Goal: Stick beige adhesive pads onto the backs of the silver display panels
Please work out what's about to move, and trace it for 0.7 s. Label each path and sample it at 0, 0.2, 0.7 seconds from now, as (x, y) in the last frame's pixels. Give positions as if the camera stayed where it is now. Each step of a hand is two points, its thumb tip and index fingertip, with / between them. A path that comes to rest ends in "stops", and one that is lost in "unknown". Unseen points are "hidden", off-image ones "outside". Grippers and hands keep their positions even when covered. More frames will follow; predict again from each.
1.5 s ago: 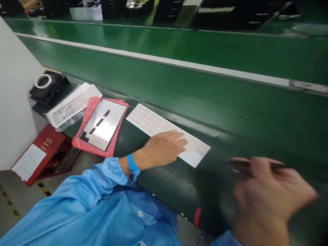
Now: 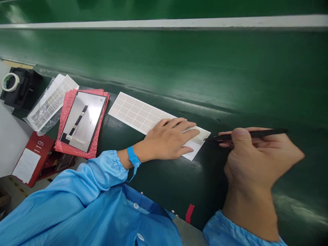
black tweezers: (246, 135) (245, 135) (288, 142)
beige adhesive pad: (203, 137) (204, 137) (230, 144)
right hand: (233, 132)/(238, 133) (230, 132)/(234, 133) (275, 134)/(278, 143)

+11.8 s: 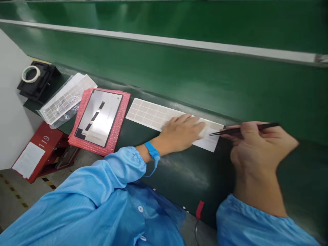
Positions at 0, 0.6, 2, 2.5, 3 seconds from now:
black tweezers: (245, 129) (250, 128) hidden hidden (274, 134)
beige adhesive pad: (203, 133) (203, 133) (203, 133) (215, 136) (226, 139)

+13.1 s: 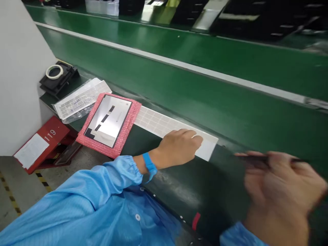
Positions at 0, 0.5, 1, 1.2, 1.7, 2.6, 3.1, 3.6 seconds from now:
black tweezers: (272, 161) (243, 142) (248, 141) (247, 141) (247, 140) (244, 140) (245, 142) (242, 141)
left hand: (196, 144)/(194, 144) (200, 150)/(203, 140) (200, 149)/(206, 140) stops
right hand: (268, 159)/(276, 164) (241, 138)/(243, 141) (245, 139)/(247, 141) (243, 139)/(245, 141) (245, 139)/(246, 141) (241, 136)/(242, 140) (243, 141)/(245, 141) (241, 139)/(242, 141)

